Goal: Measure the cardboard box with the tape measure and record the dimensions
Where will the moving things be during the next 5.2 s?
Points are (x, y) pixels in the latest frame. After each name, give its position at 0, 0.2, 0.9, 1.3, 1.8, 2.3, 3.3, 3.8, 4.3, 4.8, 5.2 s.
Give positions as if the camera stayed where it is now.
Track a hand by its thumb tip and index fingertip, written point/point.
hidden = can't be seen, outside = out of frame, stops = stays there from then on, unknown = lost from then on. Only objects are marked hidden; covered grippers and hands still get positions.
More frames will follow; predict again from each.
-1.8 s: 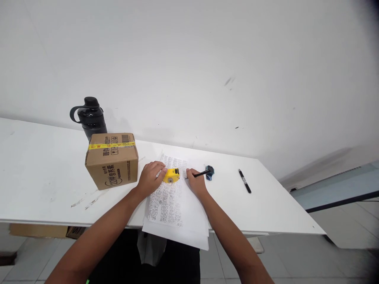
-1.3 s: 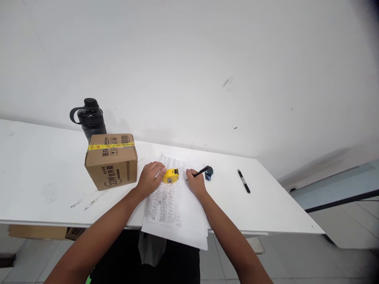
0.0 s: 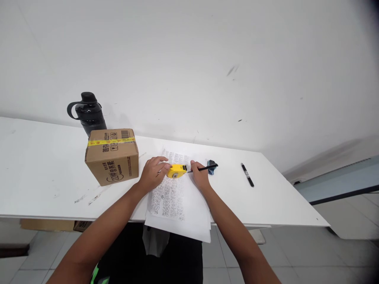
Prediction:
yellow tape measure: (176, 170) (172, 170) (171, 171) (171, 172) (184, 182) (73, 125) (147, 152) (127, 147) (85, 143) (92, 135) (90, 134)
thin black pen: (203, 168) (203, 168) (203, 168) (191, 174) (188, 173) (185, 171) stops
small cardboard box with yellow tape: (113, 156) (113, 156) (113, 156) (113, 156) (113, 156) (115, 167) (119, 167) (117, 169) (115, 172) (112, 175) (112, 176)
left hand: (166, 165)/(171, 166) (162, 161)/(166, 166) (171, 169)/(169, 159) (174, 181)/(169, 158) (194, 200)/(161, 158) (89, 162)/(76, 156) (91, 160)/(90, 148) (89, 160)/(89, 148) unknown
right hand: (192, 161)/(193, 171) (192, 161)/(193, 171) (193, 160)/(190, 169) (192, 167)/(190, 162) (189, 183)/(179, 154) (69, 133)/(89, 132) (144, 161)/(148, 153) (121, 156)/(132, 150) (77, 149)/(90, 148) (84, 141)/(100, 123) (83, 139)/(93, 121)

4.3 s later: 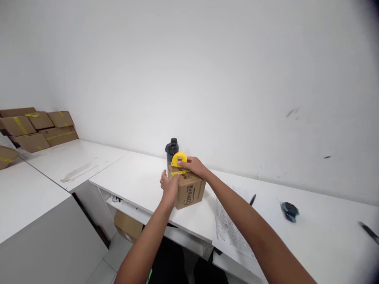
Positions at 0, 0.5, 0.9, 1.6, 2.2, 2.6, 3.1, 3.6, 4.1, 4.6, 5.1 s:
yellow tape measure: (179, 160) (182, 156) (181, 156) (178, 160) (179, 159) (179, 159) (181, 163) (205, 184) (203, 184) (203, 185) (196, 180)
right hand: (178, 162)/(179, 164) (179, 159)/(185, 150) (179, 158)/(182, 148) (176, 165)/(179, 151) (176, 164)/(180, 151) (178, 166)/(181, 153) (187, 171)/(189, 176) (213, 198)/(218, 210) (210, 196)/(204, 205) (208, 192)/(204, 200) (195, 181)/(196, 174)

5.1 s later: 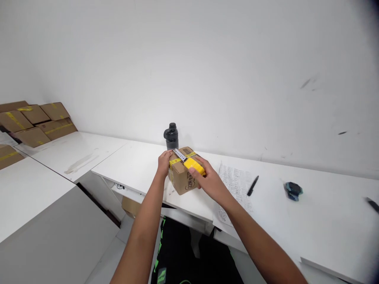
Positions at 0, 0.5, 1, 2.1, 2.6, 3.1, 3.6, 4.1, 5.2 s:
yellow tape measure: (194, 166) (171, 144) (162, 153) (170, 168) (193, 171) (186, 167) (142, 165) (222, 181) (226, 166)
thin black pen: (253, 185) (253, 185) (253, 185) (253, 185) (253, 185) (253, 185) (253, 185) hidden (250, 169)
small cardboard box with yellow tape: (184, 171) (185, 173) (171, 176) (168, 184) (169, 182) (167, 181) (169, 185) (177, 163) (176, 161)
left hand: (172, 152)/(173, 150) (169, 153)/(170, 152) (144, 171)/(144, 170) (146, 178)/(146, 170) (147, 175)/(148, 168) (147, 175)/(148, 167) (146, 174)/(139, 166) (168, 166)/(152, 160) (234, 171)/(227, 165)
right hand: (193, 167)/(195, 159) (167, 140)/(174, 149) (165, 141)/(164, 155) (171, 163)/(175, 172) (195, 170)/(197, 176) (188, 163)/(191, 173) (139, 166)/(149, 168) (225, 155)/(217, 166) (263, 174)/(256, 169)

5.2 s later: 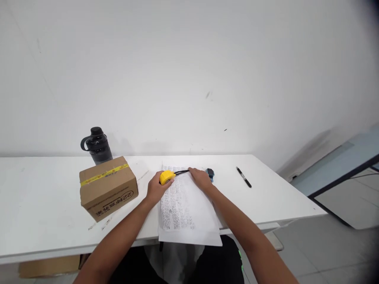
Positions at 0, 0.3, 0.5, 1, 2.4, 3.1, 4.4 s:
yellow tape measure: (166, 177) (164, 174) (166, 178) (169, 177) (173, 181) (176, 184) (183, 190)
thin black pen: (185, 171) (199, 168) (217, 184) (199, 180) (201, 182) stops
left hand: (173, 180)/(167, 174) (170, 176)/(163, 172) (170, 176)/(165, 174) (175, 179)/(168, 173) (169, 184)/(173, 176) (169, 180)/(174, 173) (178, 184)/(180, 181)
right hand: (193, 174)/(189, 170) (205, 168)/(207, 165) (203, 171)/(200, 175) (187, 179)/(190, 187) (189, 179)/(191, 188) (190, 180)/(192, 188) (195, 176)/(196, 175)

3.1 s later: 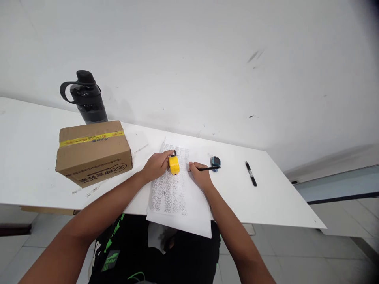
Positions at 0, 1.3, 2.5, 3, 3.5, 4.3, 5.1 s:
yellow tape measure: (174, 164) (180, 173) (173, 166) (142, 129) (125, 128) (128, 130) (131, 133)
thin black pen: (205, 169) (200, 169) (194, 170) stops
small cardboard box with yellow tape: (94, 153) (94, 153) (94, 153) (94, 153) (94, 153) (98, 162) (99, 164)
left hand: (167, 159)/(174, 152) (177, 165)/(179, 162) (168, 171)/(167, 161) (110, 115)/(111, 95) (40, 143)/(36, 137) (66, 145)/(63, 157) (69, 143)/(60, 167)
right hand: (190, 163)/(191, 172) (197, 160)/(198, 159) (177, 175)/(172, 163) (145, 139)/(151, 120) (126, 129)/(121, 117) (125, 136)/(124, 115) (129, 139)/(126, 117)

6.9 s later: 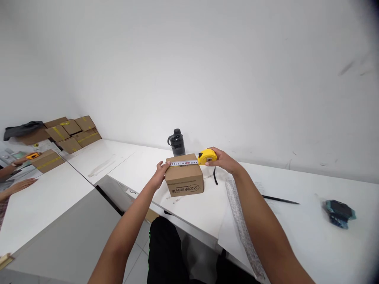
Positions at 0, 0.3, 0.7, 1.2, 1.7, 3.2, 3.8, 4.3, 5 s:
yellow tape measure: (207, 158) (207, 156) (207, 157) (210, 157) (207, 156) (220, 163) (233, 169) (230, 167) (241, 160)
small cardboard box with yellow tape: (184, 175) (184, 174) (185, 175) (185, 175) (184, 175) (199, 183) (200, 181) (200, 181) (195, 189)
left hand: (169, 161)/(163, 161) (169, 163)/(166, 161) (170, 165)/(168, 161) (171, 165)/(168, 162) (170, 164)/(167, 162) (183, 174)/(184, 166) (184, 173)/(185, 165) (184, 173)/(185, 165) (174, 191)/(173, 182)
right hand: (206, 164)/(204, 154) (206, 163)/(204, 154) (207, 163)/(204, 154) (209, 163)/(207, 154) (207, 163)/(205, 154) (220, 170)/(217, 161) (232, 177)/(233, 168) (229, 177)/(224, 164) (236, 169)/(235, 155)

